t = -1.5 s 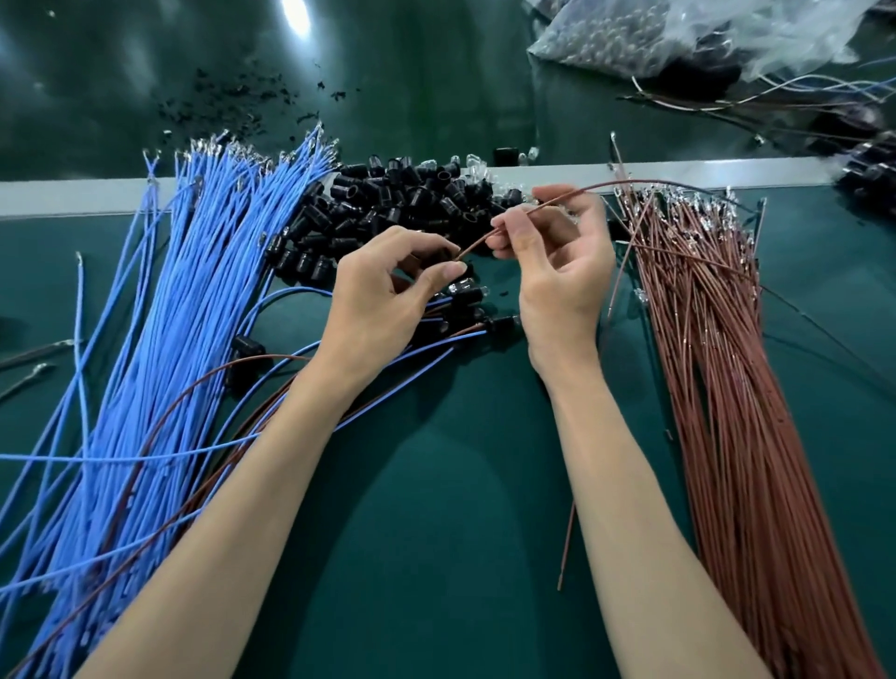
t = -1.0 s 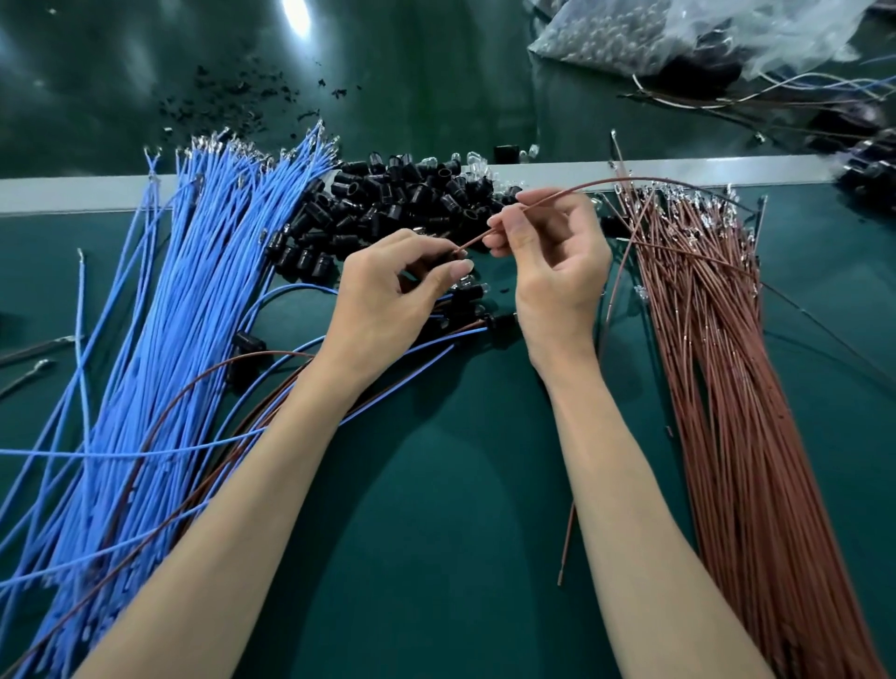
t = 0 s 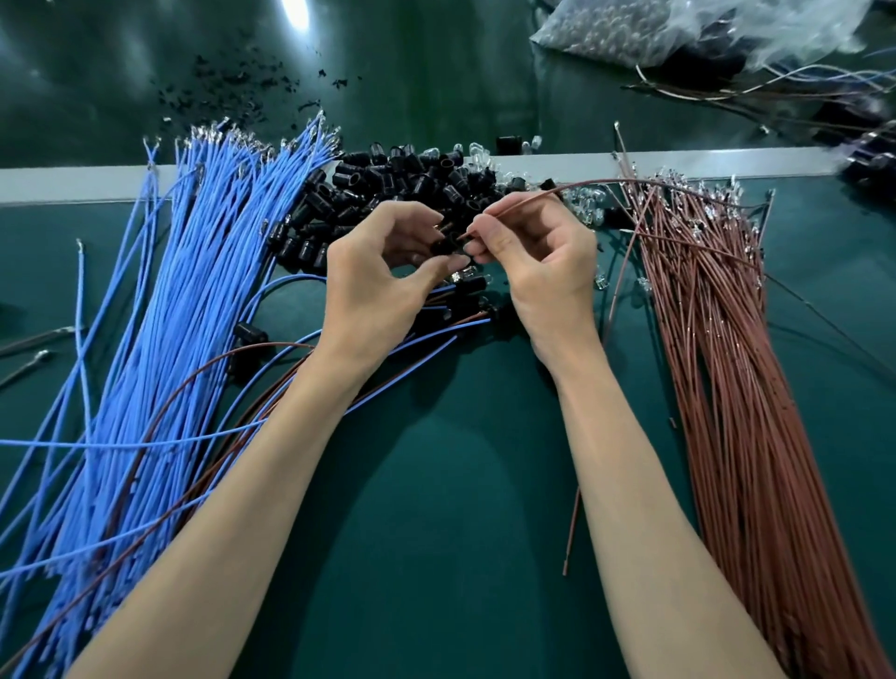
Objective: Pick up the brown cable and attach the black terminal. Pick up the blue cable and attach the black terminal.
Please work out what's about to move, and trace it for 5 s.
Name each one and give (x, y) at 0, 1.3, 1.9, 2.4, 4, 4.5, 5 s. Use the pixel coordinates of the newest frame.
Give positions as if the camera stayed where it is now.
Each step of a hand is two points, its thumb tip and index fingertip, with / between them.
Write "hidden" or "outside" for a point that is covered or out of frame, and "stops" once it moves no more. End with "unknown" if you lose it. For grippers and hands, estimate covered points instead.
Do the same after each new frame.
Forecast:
brown cable: (588, 183) (567, 200) (548, 212) (497, 218) hidden hidden (573, 284)
left hand: (465, 258)/(441, 221) (469, 250)/(461, 231) (471, 251)/(458, 236) (454, 235)/(441, 219) unknown
right hand: (479, 220)/(485, 216) (478, 226)/(486, 225) (471, 226)/(470, 237) (531, 198)/(532, 205) (305, 260)/(304, 254) (278, 242)/(258, 218) (415, 133)/(376, 127)

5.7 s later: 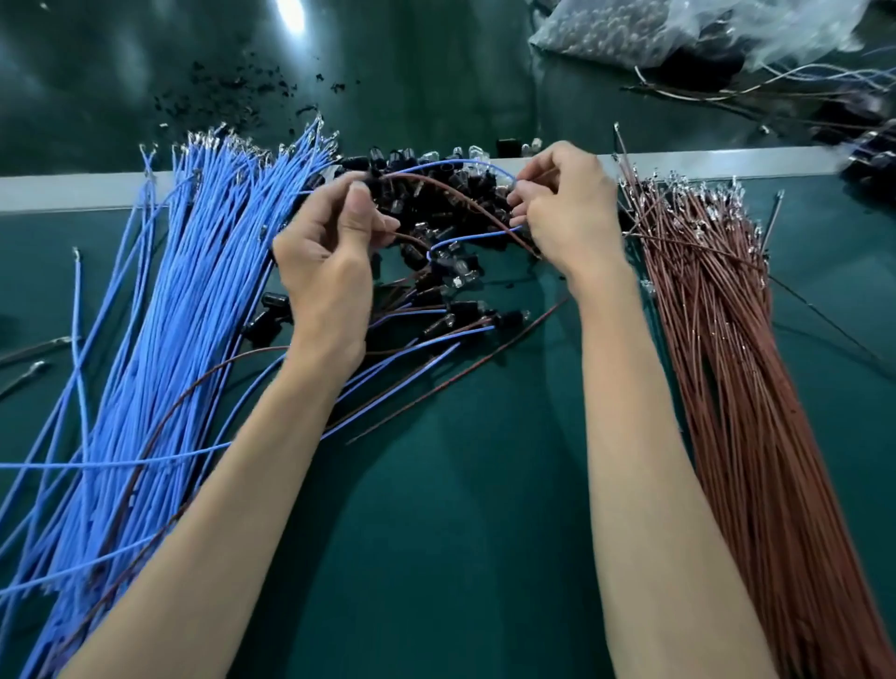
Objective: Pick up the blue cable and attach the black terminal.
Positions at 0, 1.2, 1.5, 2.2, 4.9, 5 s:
brown cable: (413, 178) (428, 321) (432, 323) (406, 314) hidden (465, 244)
black terminal housing: (370, 188) (463, 245) (472, 246) (470, 190) hidden (423, 247)
blue cable: hidden hidden hidden hidden (398, 171) (482, 167)
assembled socket with blue and brown leads: (434, 248) (563, 368) (568, 388) (591, 426) (575, 383) (575, 383)
left hand: (357, 191)/(375, 188) (452, 249)/(467, 258) (466, 254)/(479, 251) (470, 198)/(475, 182) (429, 256)/(412, 265) (434, 241)/(425, 250)
right hand: (534, 192)/(524, 183) (546, 205)/(543, 193) (510, 219)/(504, 202) (520, 291)/(517, 287) (336, 201)/(349, 192) (423, 178)/(433, 179)

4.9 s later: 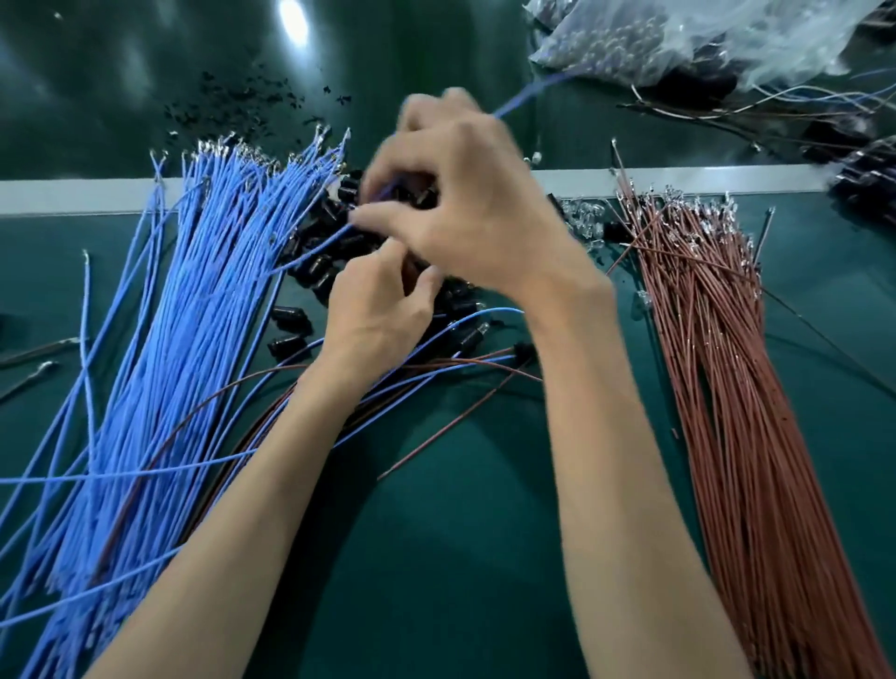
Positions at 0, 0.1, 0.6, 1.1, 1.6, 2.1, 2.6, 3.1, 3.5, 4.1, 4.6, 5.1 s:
brown cable: hidden (468, 253) (446, 253) (442, 249) (448, 246) (444, 244) (443, 258) (449, 257) (325, 372) (314, 376) (310, 383) (301, 376)
black terminal housing: hidden (427, 256) (409, 257) (413, 248) (412, 247) (410, 243) (420, 254) (423, 257) (431, 262) (422, 251) (426, 261) (414, 254)
blue cable: (406, 182) (486, 180) (529, 226) (571, 234) (592, 224) (603, 219) (589, 214) (587, 217) (596, 233) (546, 240) (524, 232) (444, 254)
left hand: (433, 264)/(416, 273) (438, 249)/(429, 258) (419, 253)/(413, 248) (413, 252)/(409, 242) (408, 250)/(410, 238) (411, 245)/(408, 235) (425, 259)/(421, 253) (426, 262)/(423, 255) (435, 268)/(428, 261) (427, 258)/(419, 239) (436, 273)/(426, 248) (420, 258)/(408, 235)
right hand: (346, 210)/(359, 201) (430, 190)/(438, 190) (474, 235)/(468, 202) (446, 234)/(446, 234) (461, 225)/(455, 222) (462, 226)/(464, 226) (446, 243)/(447, 243) (459, 246)/(446, 237) (453, 258)/(446, 235) (478, 258)/(466, 242) (464, 259)/(429, 240) (452, 268)/(439, 237)

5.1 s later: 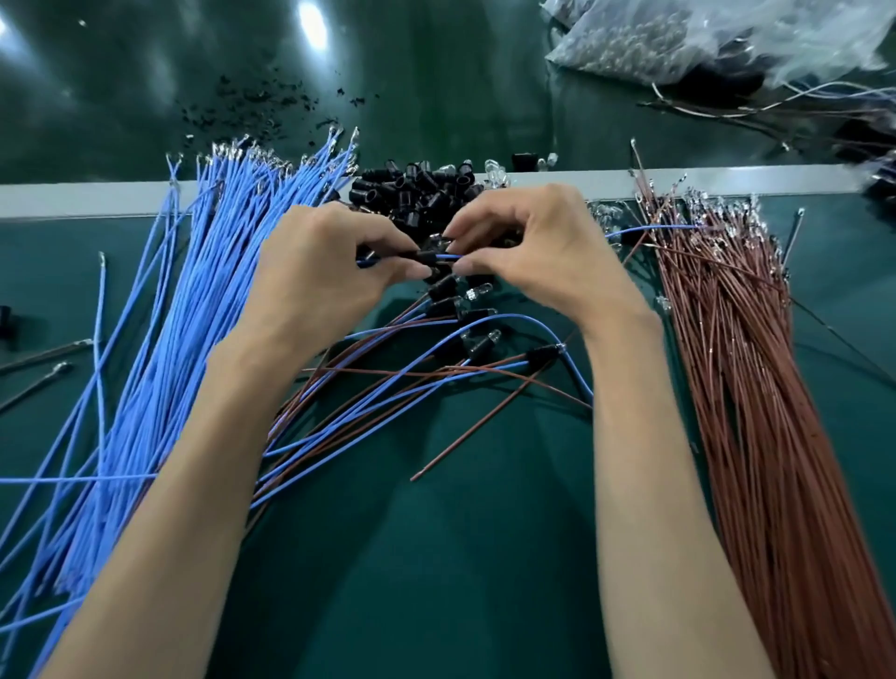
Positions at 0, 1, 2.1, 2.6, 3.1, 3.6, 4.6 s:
brown cable: (308, 381) (291, 391) (291, 399) (290, 398) (304, 393) (301, 394) (296, 395)
black terminal housing: (424, 258) (406, 258) (414, 252) (416, 250) (396, 261) (401, 267) hidden
blue cable: (455, 258) (432, 262) (239, 296) (236, 291) (242, 309) (246, 328) (228, 345)
small clear bulb: hidden hidden hidden hidden hidden (487, 293) (452, 238)
left hand: (430, 261)/(419, 238) (411, 261)/(402, 243) (421, 261)/(412, 247) (421, 263)/(415, 247) (426, 263)/(423, 262) (441, 264)/(431, 270) (440, 269)/(435, 256)
right hand: (463, 272)/(450, 240) (485, 279)/(468, 256) (478, 264)/(467, 245) (474, 266)/(464, 247) (471, 302)/(460, 273) (487, 303)/(474, 278) (449, 238)/(447, 235)

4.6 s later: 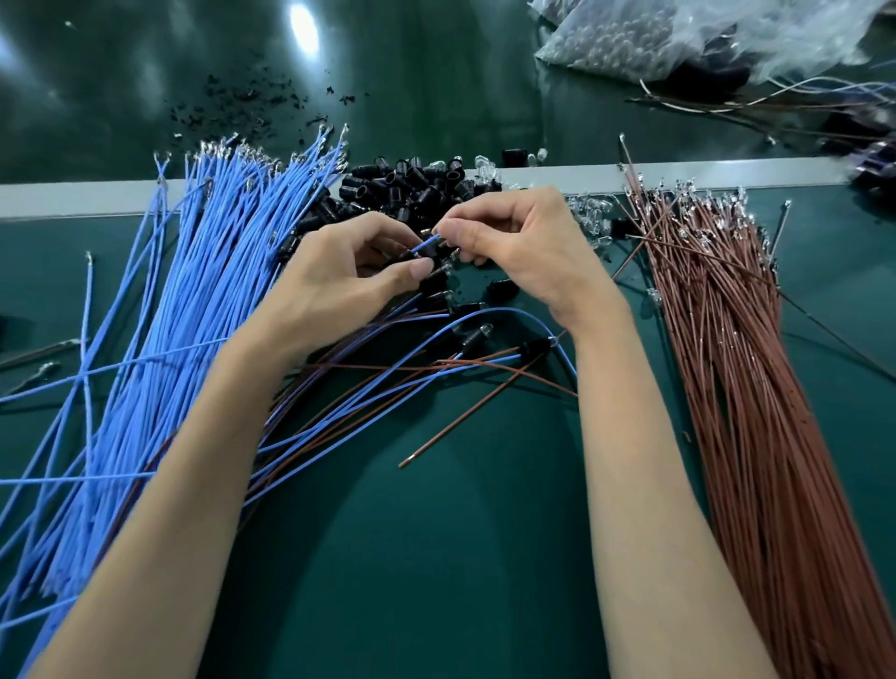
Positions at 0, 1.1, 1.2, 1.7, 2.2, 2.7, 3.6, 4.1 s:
brown cable: (287, 392) (287, 390) (292, 390) (329, 376) (309, 391) (196, 414) (190, 417) (185, 430)
blue cable: (217, 342) (206, 349) (213, 351) (240, 362) (241, 362) (230, 379) (225, 382) (220, 385)
left hand: (431, 263)/(426, 250) (420, 260)/(417, 263) (425, 261)/(426, 255) (448, 250)/(442, 262) (440, 236)/(439, 259) (428, 231)/(432, 244) (429, 235)/(429, 260) (425, 233)/(424, 260)
right hand: (440, 232)/(437, 229) (435, 231)/(440, 235) (441, 229)/(444, 234) (449, 210)/(445, 221) (428, 225)/(428, 235) (430, 230)/(432, 233) (428, 245)/(428, 226) (425, 248)/(422, 219)

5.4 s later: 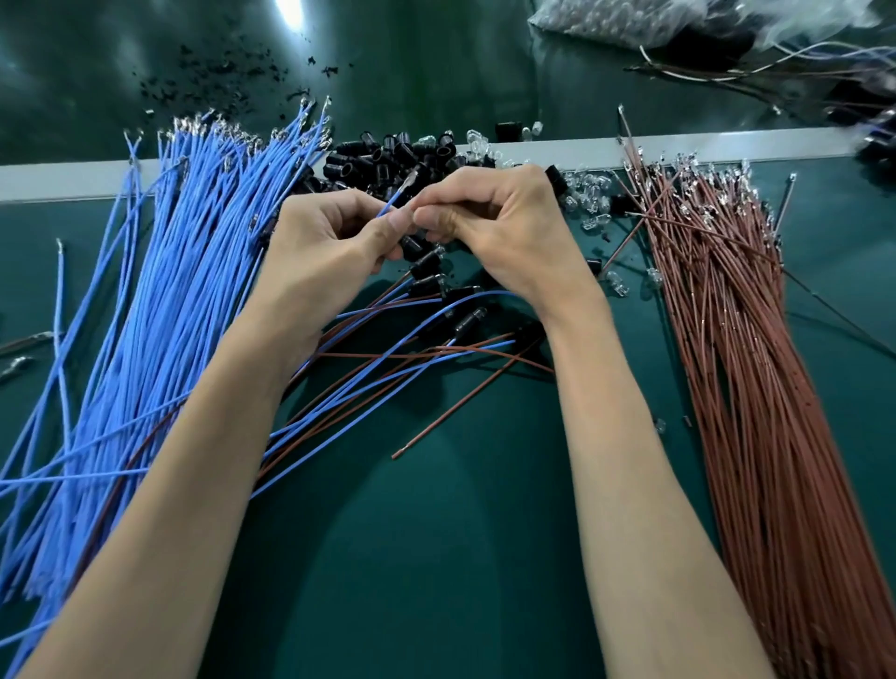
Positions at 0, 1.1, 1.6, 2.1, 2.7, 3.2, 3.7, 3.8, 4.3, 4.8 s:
blue cable: (190, 392) (201, 387) (194, 390) (206, 385) (217, 382) (218, 379) (197, 388) (193, 392) stops
left hand: (413, 207)/(413, 230) (419, 207)/(421, 225) (407, 192)/(410, 203) (416, 195)/(420, 223) (428, 219)/(429, 235) (405, 188)/(422, 220) (412, 201)/(416, 226) (418, 211)/(416, 239) (421, 223)/(415, 244) (419, 223)/(412, 243)
right hand: (416, 218)/(408, 192) (417, 214)/(418, 206) (439, 194)/(438, 175) (422, 209)/(413, 197) (415, 204)/(416, 205) (419, 202)/(418, 205) (428, 209)/(422, 196) (427, 217)/(422, 202) (430, 232)/(422, 212) (428, 225)/(421, 207)

